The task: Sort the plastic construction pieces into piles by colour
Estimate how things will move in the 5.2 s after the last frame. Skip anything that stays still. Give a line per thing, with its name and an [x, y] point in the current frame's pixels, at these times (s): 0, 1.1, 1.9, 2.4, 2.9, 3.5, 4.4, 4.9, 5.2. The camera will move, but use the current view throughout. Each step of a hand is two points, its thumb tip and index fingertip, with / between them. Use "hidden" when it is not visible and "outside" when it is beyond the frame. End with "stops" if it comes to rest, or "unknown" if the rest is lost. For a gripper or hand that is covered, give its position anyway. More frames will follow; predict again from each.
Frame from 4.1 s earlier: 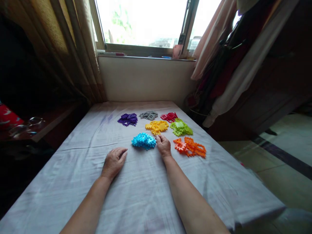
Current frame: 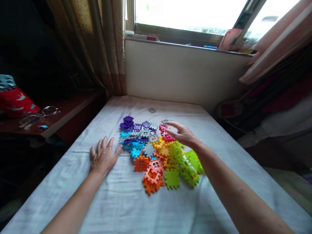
bunch of orange plastic pieces: [151, 174] [151, 174] [151, 174] [151, 174] [135, 195] [139, 162] [136, 162] [131, 175] [139, 180]
bunch of blue plastic pieces: [133, 146] [133, 146] [133, 146] [133, 146] [129, 152] [128, 154] [125, 159] [113, 169] [115, 165]
bunch of lime green plastic pieces: [182, 165] [182, 165] [182, 165] [182, 165] [150, 165] [150, 150] [142, 147] [114, 167] [118, 173]
bunch of yellow plastic pieces: [161, 148] [161, 148] [161, 148] [161, 148] [161, 148] [157, 143] [151, 135] [139, 147] [140, 146]
bunch of red plastic pieces: [167, 134] [165, 129] [154, 130] stops
bunch of grey plastic pieces: [146, 135] [146, 135] [146, 135] [132, 137] [138, 131] stops
left hand: [119, 146]/[112, 139] [119, 147]/[119, 138] [119, 150]/[121, 141] [123, 148]/[122, 139] [129, 192]/[127, 155] [129, 137]/[125, 128] [126, 133]/[128, 131] unknown
right hand: [167, 131]/[165, 125] [174, 121]/[176, 119] [141, 114]/[142, 115] [135, 138]/[134, 135] [145, 197]/[149, 159] [154, 130]/[157, 120] [146, 134]/[150, 127] [131, 169]/[132, 153] [180, 174]/[178, 162]

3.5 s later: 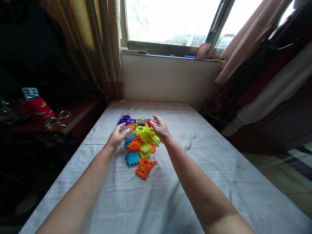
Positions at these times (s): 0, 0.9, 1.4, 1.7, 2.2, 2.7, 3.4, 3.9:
bunch of orange plastic pieces: [138, 147] [136, 150] [133, 156] [140, 162] [140, 162] hidden hidden hidden
bunch of blue plastic pieces: [130, 144] [127, 147] [120, 150] stops
bunch of lime green plastic pieces: [146, 137] [140, 136] [122, 143] [125, 146] stops
bunch of yellow plastic pieces: [151, 132] [147, 129] [138, 135] stops
orange plastic piece: hidden hidden hidden hidden hidden [150, 163] [181, 151] [183, 153]
right hand: [148, 122]/[150, 116] [142, 127]/[146, 122] [133, 149]/[133, 138] [169, 152]/[168, 145] [154, 166]/[151, 160] [150, 167]/[148, 159] [179, 152]/[180, 148] [150, 170]/[149, 162]

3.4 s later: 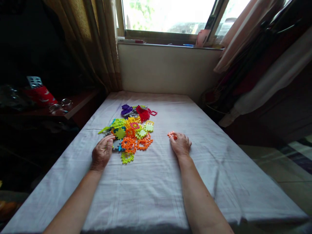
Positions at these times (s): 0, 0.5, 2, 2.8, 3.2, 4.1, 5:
orange plastic piece: [143, 144] [143, 145] [175, 136] [175, 135] hidden hidden hidden
orange plastic piece: hidden hidden [147, 143] [153, 139] [176, 135] stops
orange plastic piece: [129, 144] [129, 144] [129, 144] [129, 144] [129, 144] [129, 144] [134, 153]
left hand: [112, 140]/[116, 138] [105, 139]/[109, 136] [108, 139]/[111, 137] [120, 145]/[121, 141] [117, 143]/[119, 140] [127, 152]/[130, 147] [128, 150]/[130, 149]
right hand: [172, 137]/[172, 134] [143, 151]/[142, 144] [172, 136]/[177, 135] [157, 138]/[156, 140] [182, 131]/[180, 132] [138, 149]/[138, 145] [140, 151]/[137, 149]

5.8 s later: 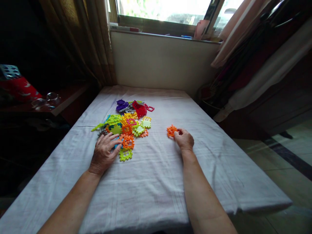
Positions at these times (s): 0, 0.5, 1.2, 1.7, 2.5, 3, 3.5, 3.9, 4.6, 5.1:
orange plastic piece: [127, 141] [130, 143] [130, 142] [166, 130] [167, 131] [167, 132] [170, 132] [170, 132] hidden hidden
orange plastic piece: hidden hidden hidden [126, 141] [124, 139] [124, 140] [125, 142] [134, 144] [166, 123] [168, 128]
left hand: [119, 145]/[121, 143] [123, 148]/[124, 142] [123, 149]/[124, 143] [122, 147]/[124, 143] [120, 145]/[122, 140] [120, 145]/[122, 140] [121, 146]/[125, 141] [129, 148]/[134, 142] [130, 147]/[132, 136] [118, 141]/[120, 133]
right hand: [176, 132]/[176, 130] [170, 131]/[167, 130] [135, 149]/[133, 145] [168, 129]/[168, 126] [173, 129]/[170, 127] [171, 130]/[167, 127] [152, 136]/[148, 134] [134, 149]/[134, 140] [163, 127]/[166, 125] [167, 127]/[170, 125]

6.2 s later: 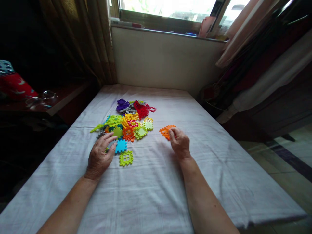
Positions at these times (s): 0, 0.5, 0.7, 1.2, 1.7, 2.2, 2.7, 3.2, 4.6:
orange plastic piece: [166, 131] [175, 133] hidden hidden hidden hidden hidden hidden hidden
orange plastic piece: hidden [128, 135] [128, 135] [128, 135] [129, 136] [135, 140] [149, 135] [169, 133] hidden
orange plastic piece: hidden hidden hidden hidden hidden hidden [129, 138] [129, 138] [175, 132]
left hand: [115, 144]/[117, 138] [115, 144]/[117, 138] [115, 144]/[117, 138] [127, 154]/[127, 143] [125, 159]/[127, 149] [125, 157]/[126, 151] [123, 153]/[123, 153] [123, 153]/[124, 153] [101, 141]/[103, 138]
right hand: [170, 130]/[168, 132] [187, 131]/[185, 132] [187, 131]/[185, 132] [152, 137]/[149, 135] [128, 140]/[127, 137] [143, 141]/[142, 135] [150, 135]/[149, 131] [169, 130]/[169, 127] [185, 129]/[182, 130]

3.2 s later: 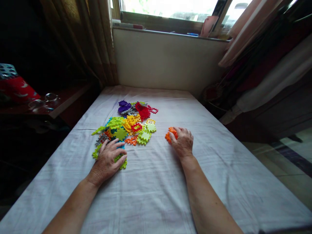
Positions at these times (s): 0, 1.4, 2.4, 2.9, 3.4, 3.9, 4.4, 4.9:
bunch of orange plastic pieces: hidden hidden hidden hidden hidden [174, 136] [174, 128] [174, 123]
orange plastic piece: [132, 140] [178, 134] hidden hidden hidden hidden hidden hidden
orange plastic window piece: hidden [106, 137] [103, 134] [147, 137] [169, 132] [175, 134] hidden hidden
left hand: [125, 156]/[126, 155] [103, 144]/[105, 140] [100, 136]/[100, 137] [144, 136]/[142, 137] [146, 141]/[142, 134] [133, 138]/[131, 132] [130, 137]/[129, 132] [129, 137]/[128, 133]
right hand: [172, 132]/[171, 129] [188, 131]/[185, 131] [189, 132]/[185, 129] [163, 137]/[161, 132] [172, 133]/[170, 129] [177, 134]/[179, 128] [166, 131]/[171, 123] [165, 127]/[171, 117]

